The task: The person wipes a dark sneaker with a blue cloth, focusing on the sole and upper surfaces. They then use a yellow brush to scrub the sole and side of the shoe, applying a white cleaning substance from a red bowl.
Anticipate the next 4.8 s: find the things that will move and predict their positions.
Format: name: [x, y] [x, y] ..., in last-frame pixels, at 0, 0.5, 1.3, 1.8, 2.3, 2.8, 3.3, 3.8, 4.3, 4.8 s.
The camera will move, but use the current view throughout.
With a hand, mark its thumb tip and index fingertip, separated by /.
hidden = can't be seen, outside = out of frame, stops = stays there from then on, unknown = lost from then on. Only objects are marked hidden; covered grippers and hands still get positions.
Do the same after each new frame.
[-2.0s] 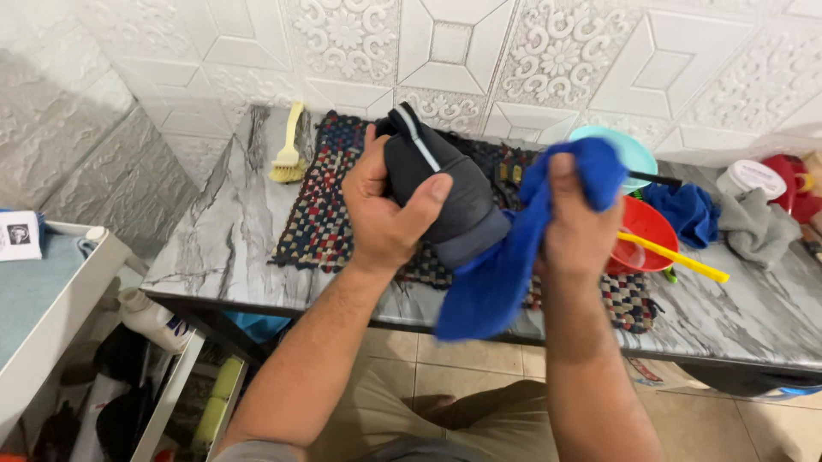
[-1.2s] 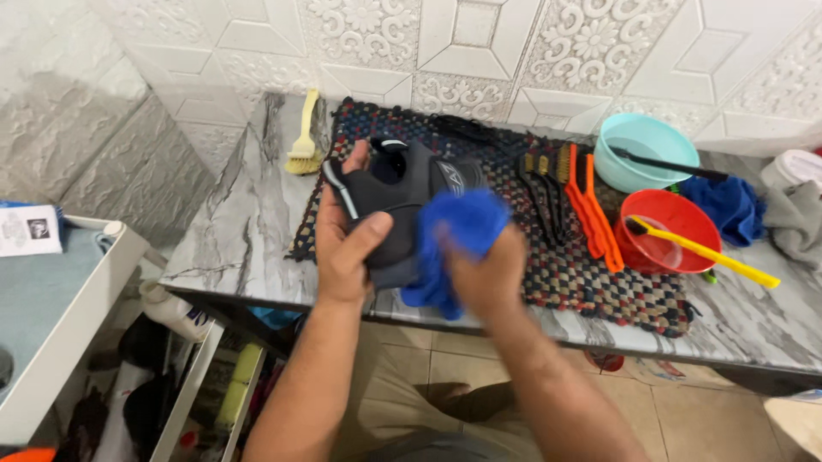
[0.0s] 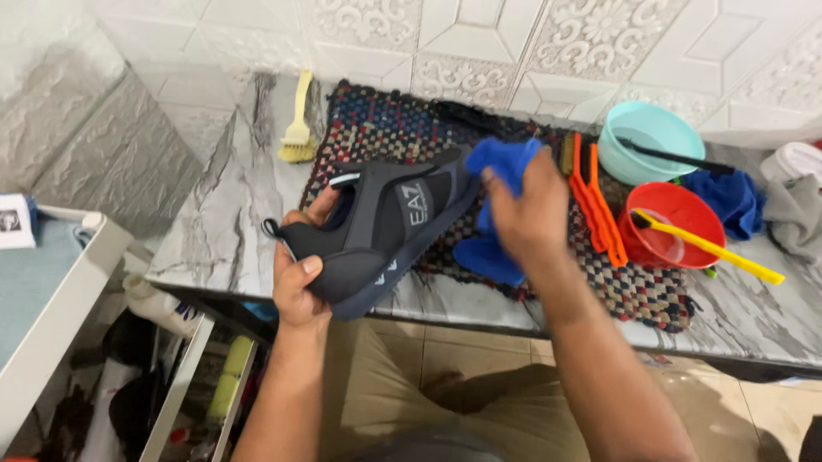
dark EA7 sneaker: [383, 225] [383, 237] [436, 179] [439, 177] [435, 190] stops
blue microfiber cloth: [496, 199] [440, 219] [432, 258] [426, 265] [466, 265] [527, 235] [554, 393] [523, 451] [518, 455] [387, 455]
left hand: [325, 268]/[313, 240] [350, 287]/[327, 256] [446, 297]/[376, 190] [437, 276]/[408, 194] [454, 297]/[427, 204] [443, 276]/[406, 196] [486, 370]/[494, 381] outside/[519, 435] [427, 460]/[397, 447] [270, 350]/[292, 386]
right hand: [479, 185]/[491, 170] [407, 238]/[425, 230] [407, 296]/[420, 246] [404, 250]/[420, 266] [460, 263]/[483, 244] [583, 226]/[557, 198] [614, 401]/[566, 379] outside outside unknown

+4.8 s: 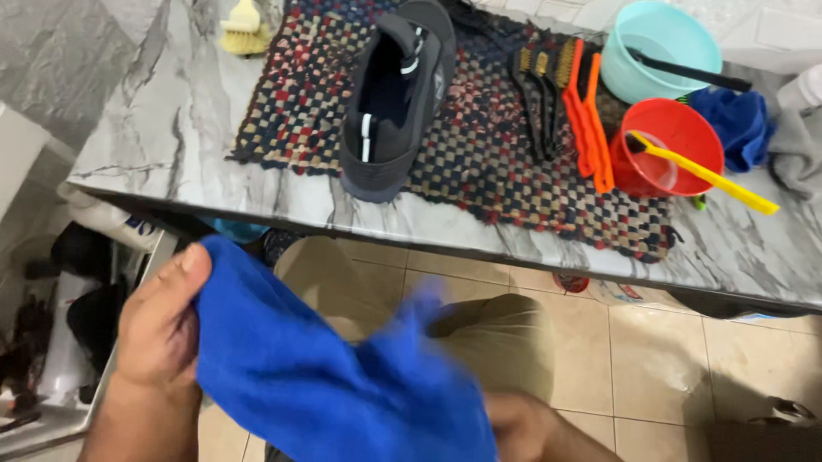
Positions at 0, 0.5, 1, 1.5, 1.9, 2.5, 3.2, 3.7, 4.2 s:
blue microfiber cloth: [334, 372] [308, 335] [298, 292] [387, 318] [432, 280] [493, 344] [512, 339] [693, 356] [763, 235]
left hand: [201, 264]/[229, 303] [171, 299]/[220, 312] [151, 272]/[147, 314] [162, 325]/[179, 319] [343, 323]/[330, 230] [439, 363]/[461, 332] [447, 305]/[469, 319] [437, 267]/[423, 238] [408, 176]/[355, 110]

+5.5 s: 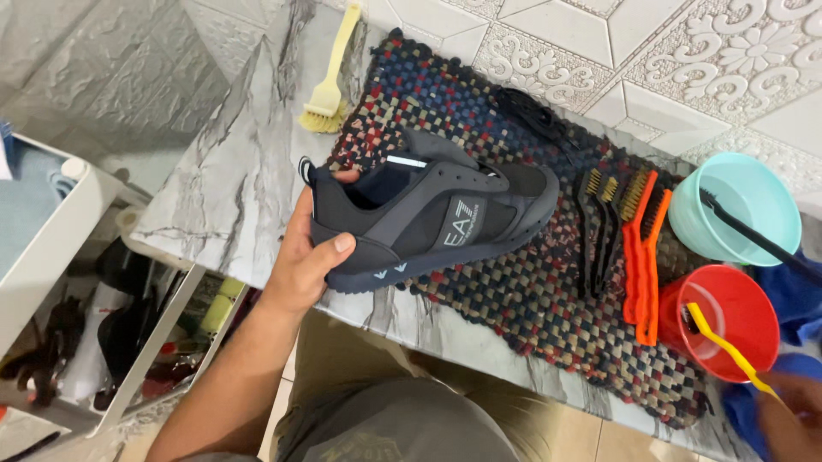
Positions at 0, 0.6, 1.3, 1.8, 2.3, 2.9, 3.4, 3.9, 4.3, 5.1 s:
dark EA7 sneaker: [424, 221] [425, 209] [421, 216] [413, 214] [402, 242] [402, 245] [403, 247] [409, 249] [409, 246] [405, 241]
slim bright yellow brush with dark bristles: [732, 353] [745, 343] [735, 342] [742, 357] [779, 364] [568, 321] [545, 317] [574, 310] [584, 307] [530, 309]
left hand: [350, 243]/[352, 184] [346, 229]/[348, 179] [344, 226]/[355, 176] [336, 218]/[351, 172] [318, 220]/[338, 171] [330, 243]/[344, 171] [337, 245]/[348, 179] [338, 246]/[345, 180] [339, 243]/[347, 181] [339, 235]/[348, 174]
right hand: [763, 397]/[764, 382] [769, 387]/[775, 370] [762, 386]/[763, 370] [780, 401]/[785, 384] [786, 362]/[795, 350] [611, 335]/[604, 320] [592, 325]/[580, 315] [608, 324]/[599, 314] [629, 321]/[614, 306] [587, 317]/[573, 309]

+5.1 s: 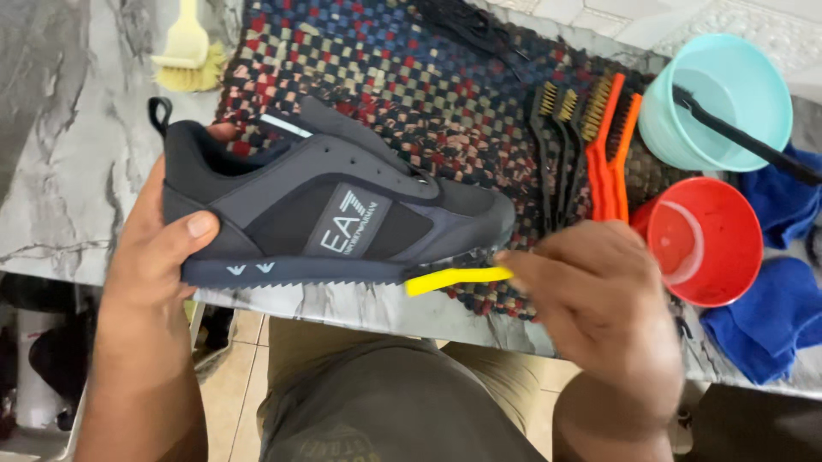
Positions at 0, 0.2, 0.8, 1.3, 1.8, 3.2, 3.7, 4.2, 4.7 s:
slim bright yellow brush with dark bristles: [469, 276] [532, 254] [475, 276] [525, 265] [434, 286] [426, 291] [525, 246] [552, 227] [556, 222]
left hand: [210, 228]/[225, 141] [211, 230]/[225, 144] [211, 232]/[225, 145] [212, 236]/[226, 152] [210, 235]/[226, 147] [226, 254]/[223, 158] [212, 230]/[226, 142] [209, 211]/[229, 136] [212, 210]/[232, 141]
right hand: [536, 275]/[518, 269] [564, 267]/[551, 251] [524, 282]/[509, 272] [568, 278]/[550, 261] [499, 295]/[490, 280] [488, 299]/[480, 287] [572, 246]/[548, 244] [610, 222]/[573, 226] [614, 220]/[580, 216]

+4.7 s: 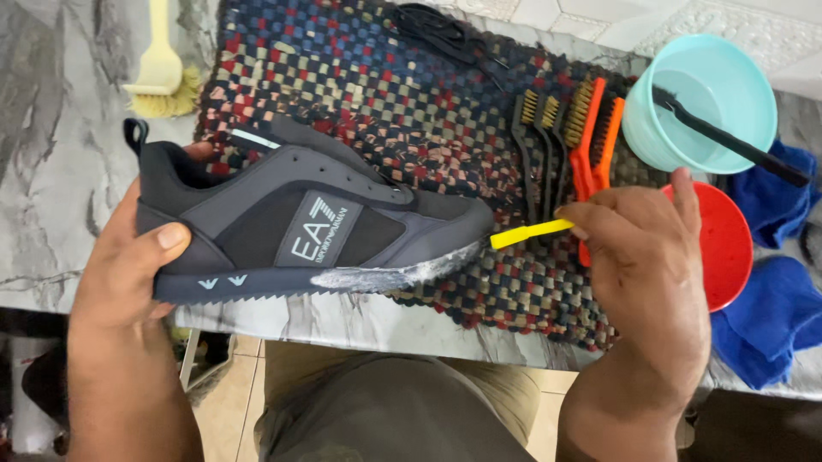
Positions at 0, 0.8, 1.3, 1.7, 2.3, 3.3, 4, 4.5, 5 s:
slim bright yellow brush with dark bristles: [537, 230] [430, 272] [449, 282] [436, 287] [431, 283] [415, 284] [404, 297] [460, 276] [532, 243]
left hand: [179, 235]/[203, 161] [178, 237]/[193, 157] [182, 247]/[191, 167] [180, 251]/[190, 170] [180, 237]/[191, 167] [174, 239]/[184, 161] [180, 246]/[179, 156] [184, 237]/[188, 151] [185, 232]/[196, 152]
right hand: [594, 226]/[560, 223] [516, 260]/[461, 265] [515, 300]/[481, 284] [507, 298]/[472, 288] [507, 277]/[473, 276] [474, 285]/[453, 288] [486, 286]/[449, 292] [513, 273]/[487, 278] [573, 253]/[548, 246]

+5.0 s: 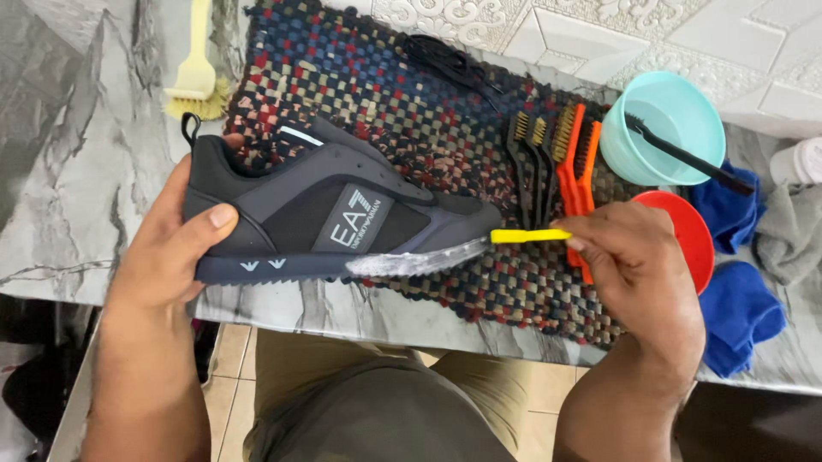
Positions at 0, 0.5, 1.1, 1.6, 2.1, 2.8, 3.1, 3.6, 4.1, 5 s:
dark EA7 sneaker: [331, 212] [328, 213] [338, 219] [346, 235] [347, 238] [351, 238] [346, 234] [341, 190] [351, 192] [342, 196]
slim bright yellow brush with dark bristles: [537, 235] [547, 229] [510, 251] [491, 266] [498, 269] [490, 284] [502, 280] [501, 242] [476, 244] [609, 228]
left hand: [229, 219]/[235, 151] [227, 215]/[237, 147] [220, 219]/[246, 167] [240, 251]/[253, 189] [254, 261]/[261, 201] [256, 254]/[263, 204] [247, 243]/[257, 190] [215, 173]/[252, 156] [231, 178]/[262, 156] [225, 183]/[255, 154]
right hand: [572, 243]/[551, 237] [590, 232]/[566, 225] [566, 252]/[539, 246] [549, 275]/[515, 264] [550, 277]/[523, 266] [541, 288]/[512, 281] [542, 288]/[521, 278] [552, 244]/[529, 239] [544, 241]/[510, 237] [661, 250]/[642, 237]

